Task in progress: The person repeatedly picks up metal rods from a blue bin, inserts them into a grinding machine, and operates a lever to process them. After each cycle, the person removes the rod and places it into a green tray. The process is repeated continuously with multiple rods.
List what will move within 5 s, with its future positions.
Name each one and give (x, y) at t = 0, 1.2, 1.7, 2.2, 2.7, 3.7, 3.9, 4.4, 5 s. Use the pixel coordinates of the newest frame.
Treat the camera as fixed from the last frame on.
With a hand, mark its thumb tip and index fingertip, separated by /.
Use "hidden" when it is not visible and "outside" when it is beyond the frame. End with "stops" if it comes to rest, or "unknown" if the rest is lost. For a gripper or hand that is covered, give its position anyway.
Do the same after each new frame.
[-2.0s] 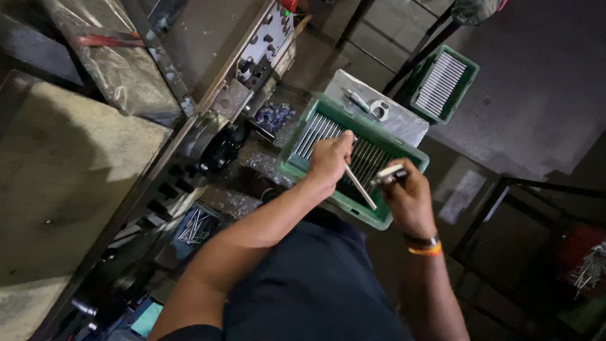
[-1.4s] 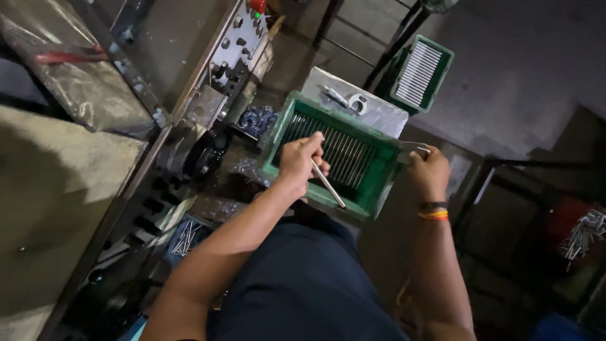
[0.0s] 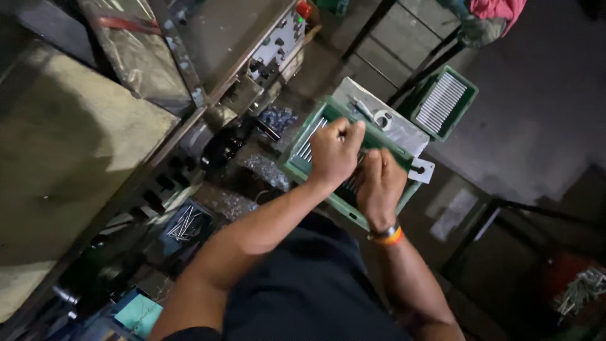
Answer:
steel rod: hidden hidden hidden hidden (96, 320) (181, 171) (190, 153) (59, 138) outside
metal clamp collar: (342, 136) hidden (155, 268) outside outside (171, 192) (178, 177) hidden hidden
left hand: (360, 124)/(347, 146) (219, 162)/(228, 170) (116, 285)/(137, 283) outside outside (151, 184)/(167, 183) (165, 165)/(181, 173) (222, 200)/(235, 200) outside
right hand: (373, 150)/(364, 167) (366, 169)/(370, 170) (292, 139)/(300, 131) outside (106, 322)/(110, 316) (177, 149)/(188, 158) (192, 131)/(201, 142) (237, 143)/(253, 151) (130, 56)/(153, 86)

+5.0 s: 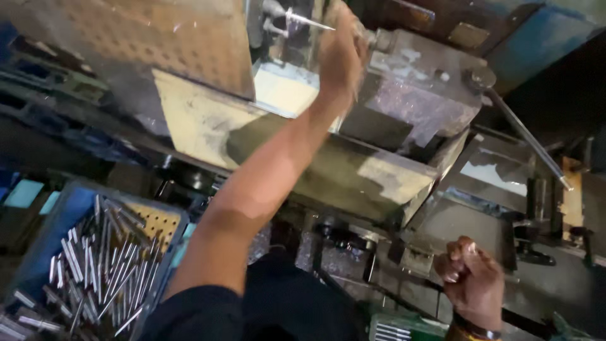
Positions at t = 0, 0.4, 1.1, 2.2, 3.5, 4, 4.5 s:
steel rod: (309, 22) (322, 34) (314, 43) (405, 41) outside outside outside
steel rod: (357, 81) (340, 56) (328, 37) (321, 7) hidden hidden hidden
metal clamp collar: hidden hidden (304, 26) outside hidden hidden hidden
metal clamp collar: (288, 19) (297, 25) (289, 39) hidden hidden hidden hidden
long steel lever: (528, 137) (517, 123) (519, 125) (538, 123) hidden hidden hidden
left hand: (342, 16)/(354, 48) (309, 23)/(319, 25) (306, 24)/(308, 25) outside outside outside outside
right hand: (471, 242)/(459, 255) (547, 181)/(556, 169) (539, 185)/(551, 185) (392, 279)/(395, 275) outside outside outside

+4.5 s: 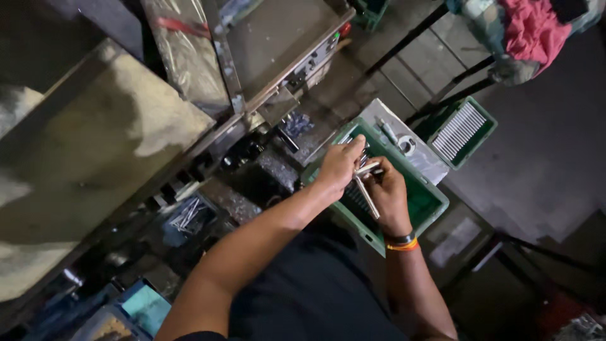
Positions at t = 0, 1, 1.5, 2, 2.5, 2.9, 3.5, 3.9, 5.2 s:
steel rod: (365, 192) (350, 196) (357, 191) (362, 188) (366, 185) hidden hidden hidden hidden
flat metal snap gauge: (368, 170) (430, 198) (437, 193) (437, 193) (437, 193) hidden hidden hidden hidden
metal clamp collar: hidden hidden (374, 176) (335, 151) (303, 130) (196, 212) outside outside (127, 326)
left hand: (361, 135)/(359, 158) (348, 145)/(345, 162) (395, 169)/(378, 175) (381, 133)/(370, 152) (297, 114)/(304, 128) (179, 201)/(191, 207) outside outside (115, 334)/(123, 316)
right hand: (364, 173)/(363, 164) (431, 195)/(442, 193) (393, 177)/(381, 180) (385, 157)/(388, 174) (379, 182)/(379, 177) (244, 259)/(234, 247) unknown

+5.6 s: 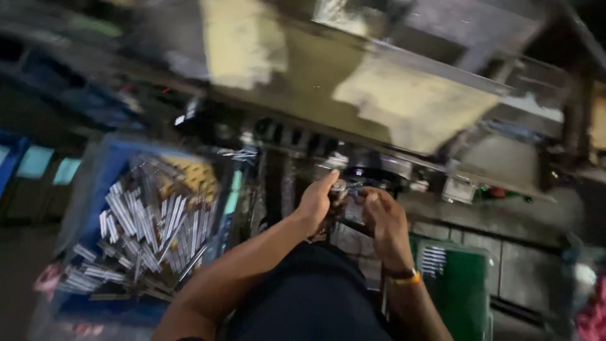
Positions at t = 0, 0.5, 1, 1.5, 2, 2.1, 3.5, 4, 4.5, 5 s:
steel rod: hidden hidden hidden outside outside outside outside (446, 22) outside (474, 286)
steel rod: (352, 190) (416, 136) (525, 45) outside hidden hidden outside outside outside hidden
metal clamp collar: hidden hidden hidden outside outside outside outside outside outside (490, 266)
metal clamp collar: (337, 189) hidden hidden hidden hidden hidden outside outside outside hidden
long steel lever: hidden outside outside (596, 41) (571, 64) (575, 64) (583, 82) (573, 90) (573, 90) hidden
left hand: (336, 170)/(342, 195) (431, 217)/(423, 220) (475, 16)/(467, 48) outside outside outside outside outside outside (495, 277)/(484, 278)
right hand: (370, 200)/(360, 199) (436, 207)/(433, 218) (569, 155)/(544, 178) outside (589, 103)/outside (589, 102)/outside (574, 127)/outside (432, 225)/(435, 216) (476, 258)/(480, 242) outside

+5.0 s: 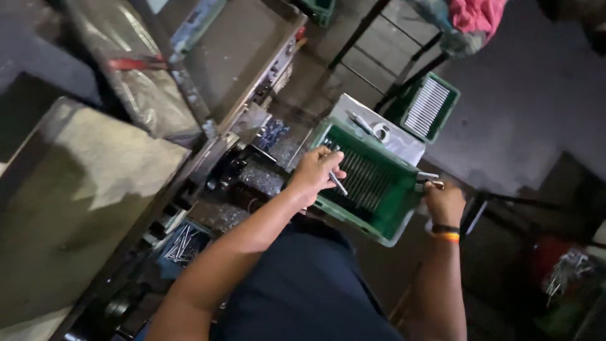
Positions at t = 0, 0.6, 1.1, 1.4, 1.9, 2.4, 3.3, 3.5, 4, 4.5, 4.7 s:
steel rod: (336, 181) (355, 202) (347, 190) (334, 188) hidden hidden (343, 181) hidden hidden hidden hidden
flat metal snap gauge: (428, 180) (366, 180) (366, 199) (419, 174) (418, 170) (422, 177) (422, 177) (422, 177) (422, 177) hidden hidden
metal clamp collar: (329, 150) hidden hidden hidden (338, 169) (341, 170) (284, 148) (246, 169) (188, 237) (171, 309) (164, 338)
left hand: (339, 153)/(336, 163) (352, 146)/(346, 173) (342, 140)/(338, 165) (324, 139)/(320, 163) (356, 162)/(345, 171) (364, 158)/(347, 170) (277, 127)/(283, 140) (233, 149)/(241, 161) (167, 230)/(177, 236) outside outside
right hand: (428, 180)/(434, 181) (359, 187)/(360, 181) (366, 206)/(367, 198) (418, 180)/(421, 177) (405, 171)/(407, 168) (363, 171)/(359, 187) (360, 182)/(359, 176) (363, 174)/(364, 172) (360, 172)/(360, 168) (135, 317)/(127, 315) outside

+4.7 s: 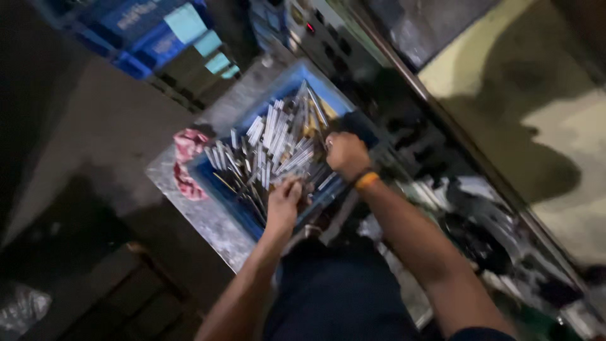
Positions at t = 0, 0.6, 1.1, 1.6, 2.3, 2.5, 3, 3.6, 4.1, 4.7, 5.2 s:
steel rod: (320, 131) (351, 185) (432, 276) (503, 325) outside outside outside outside outside outside outside
metal clamp collar: (391, 231) (318, 197) (439, 250) (490, 313) outside outside outside hidden hidden hidden outside
metal clamp collar: hidden hidden hidden hidden hidden hidden hidden outside outside (599, 44) (587, 34)
left hand: (300, 187)/(308, 185) (317, 199)/(324, 194) (439, 239)/(438, 256) (507, 315)/(489, 320) outside outside outside outside outside outside outside
right hand: (332, 151)/(332, 148) (352, 187)/(351, 192) (419, 296)/(416, 298) (520, 337)/(501, 340) outside outside outside outside outside outside outside

